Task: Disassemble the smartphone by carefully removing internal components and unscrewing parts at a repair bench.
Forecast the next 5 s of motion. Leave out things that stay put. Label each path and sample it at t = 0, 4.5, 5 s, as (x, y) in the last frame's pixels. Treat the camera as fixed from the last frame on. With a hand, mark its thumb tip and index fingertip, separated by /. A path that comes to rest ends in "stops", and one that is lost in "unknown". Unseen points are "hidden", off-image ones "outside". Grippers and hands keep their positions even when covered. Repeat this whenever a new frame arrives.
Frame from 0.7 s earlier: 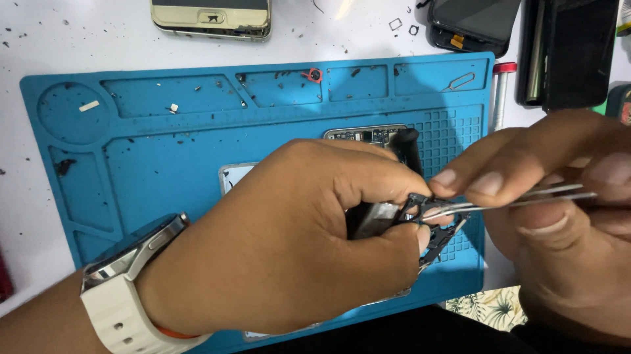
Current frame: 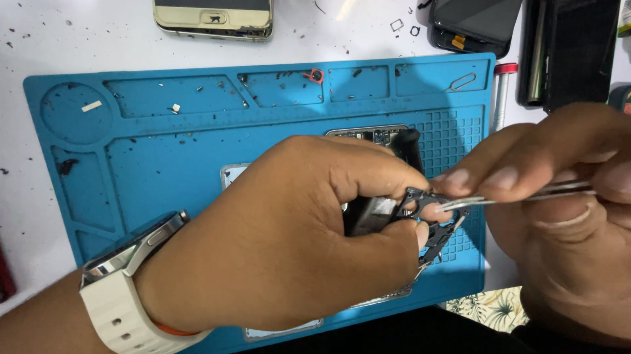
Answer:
black plastic motherboard cover with gray foil flap: (426, 222) (417, 215) (422, 208)
metal tweezers: (523, 195) (479, 210) (516, 185)
left hand: (413, 208)/(390, 237) (414, 214)/(405, 241) (413, 216)/(407, 242)
right hand: (571, 195)/(570, 181) (486, 250)/(507, 240) (568, 221)/(523, 194)

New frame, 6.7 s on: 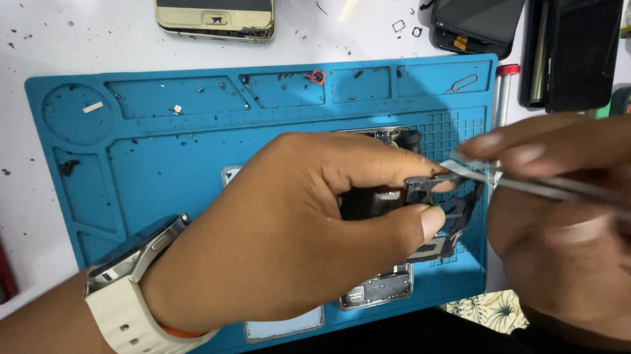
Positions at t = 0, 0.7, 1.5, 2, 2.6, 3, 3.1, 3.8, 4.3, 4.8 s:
black plastic motherboard cover with gray foil flap: (434, 208) (428, 194) (434, 202) (434, 201) (439, 198) (433, 210) (428, 215) (412, 226) (421, 218) (423, 220)
metal tweezers: (537, 187) (549, 171) (561, 214) (562, 208) (569, 192) (555, 185) (548, 186) (492, 196) (546, 182) (524, 191)
left hand: (426, 203)/(415, 227) (411, 194)/(400, 222) (407, 188)/(394, 215) (400, 185)/(387, 213) (397, 192)/(387, 216) (384, 195)/(374, 218) (381, 195)/(354, 219) (358, 203)/(346, 218) (351, 189)/(351, 187) (400, 199)/(389, 218)
right hand: (546, 188)/(518, 203) (457, 166)/(448, 146) (458, 189)/(450, 162) (456, 187)/(450, 160) (470, 177)/(462, 150) (456, 177)/(436, 158) (441, 178)/(424, 165) (416, 194)/(404, 185) (446, 187)/(432, 173) (443, 195)/(425, 173)

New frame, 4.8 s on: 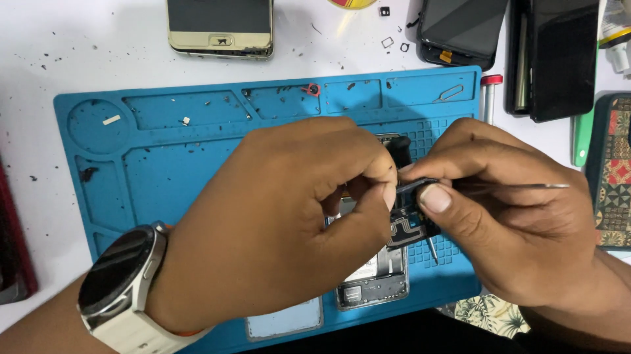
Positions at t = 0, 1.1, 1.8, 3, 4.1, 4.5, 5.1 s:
black plastic motherboard cover with gray foil flap: (407, 213) (398, 217) (407, 215) (400, 217) (404, 219) (418, 210) (422, 207)
metal tweezers: (498, 187) (463, 191) (486, 184) (482, 211) (485, 189) (523, 175) (535, 169)
left hand: (383, 193)/(374, 210) (361, 197)/(350, 210) (370, 189)/(349, 218) (372, 206)/(354, 225) (359, 204)/(350, 201) (372, 181)/(371, 190) (359, 162)/(364, 161)
right hand: (427, 192)/(411, 173) (407, 184)/(388, 174) (418, 179)/(404, 169) (409, 192)/(395, 177) (413, 182)/(400, 179) (440, 172)/(424, 163) (457, 174)/(437, 158)

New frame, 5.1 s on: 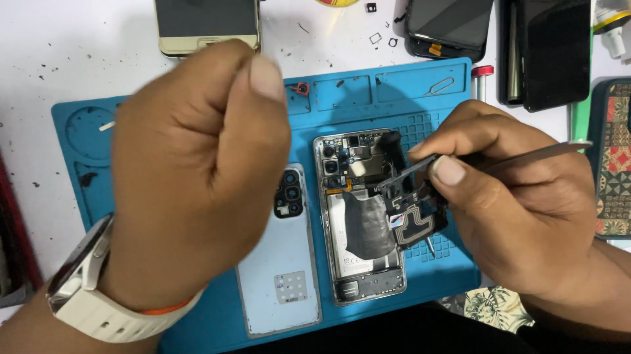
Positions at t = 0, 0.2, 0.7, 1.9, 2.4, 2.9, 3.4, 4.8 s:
black plastic motherboard cover with gray foil flap: (409, 203) (407, 201) (403, 190) (396, 188) (398, 189) (386, 198) (405, 198) (406, 203)
metal tweezers: (518, 160) (517, 160) (525, 163) (517, 165) (522, 170) (502, 188) (518, 158) (504, 157)
left hand: (336, 160)/(341, 159) (333, 140)/(335, 144) (350, 173)/(352, 183) (353, 172)/(349, 187) (349, 171)/(350, 190) (343, 180)/(331, 194) (334, 165)/(322, 175) (318, 148)/(316, 154)
right hand: (442, 169)/(423, 153) (443, 164)/(425, 149) (433, 162)/(425, 143) (427, 160)/(419, 145) (433, 163)/(423, 145) (414, 172)/(406, 157) (427, 156)/(412, 152) (427, 158)/(410, 157)

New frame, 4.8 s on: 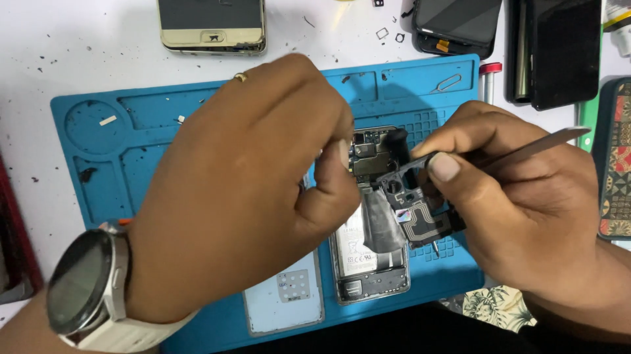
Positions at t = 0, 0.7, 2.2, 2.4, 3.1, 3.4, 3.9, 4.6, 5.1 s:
black plastic motherboard cover with gray foil flap: (414, 202) (404, 207) (400, 204) (395, 207) (397, 203) (395, 214) (405, 226) stops
metal tweezers: (518, 155) (495, 174) (496, 178) (475, 186) (483, 178) (486, 181) (474, 184) (490, 167) (487, 175)
left hand: (327, 145)/(325, 150) (377, 190)/(370, 189) (366, 177)/(358, 210) (354, 183)/(318, 217) (356, 173)/(337, 197) (333, 150)/(289, 180) (361, 198)/(339, 209) (366, 178)/(347, 194) (348, 194)/(340, 208)
right hand: (437, 156)/(419, 155) (434, 178)/(398, 161) (416, 186)/(401, 171) (408, 189)/(392, 175) (417, 179)/(401, 173) (417, 187)/(401, 178) (408, 194)/(388, 194) (419, 186)/(400, 190) (410, 188)/(395, 194)

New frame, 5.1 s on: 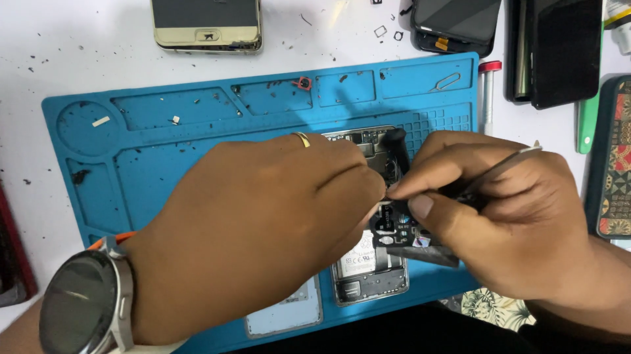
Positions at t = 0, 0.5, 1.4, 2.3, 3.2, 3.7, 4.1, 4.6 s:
black plastic motherboard cover with gray foil flap: (404, 224) (405, 221) (415, 216) (399, 201) (386, 207) (393, 199) (392, 206) (390, 201)
metal tweezers: (486, 177) (484, 163) (514, 160) (495, 168) (476, 193) (485, 169) (508, 194) (506, 195)
left hand: (346, 196)/(337, 211) (345, 175)/(339, 211) (376, 216)/(362, 227) (360, 201)/(361, 231) (357, 213)/(315, 236) (363, 208)/(343, 243) (367, 208)/(330, 240) (368, 203)/(317, 233)
right hand: (408, 190)/(393, 196) (413, 186)/(398, 189) (460, 187)/(429, 175) (410, 194)/(404, 176) (392, 206)/(386, 187) (408, 195)/(403, 156) (412, 208)/(405, 170) (410, 204)/(406, 162)

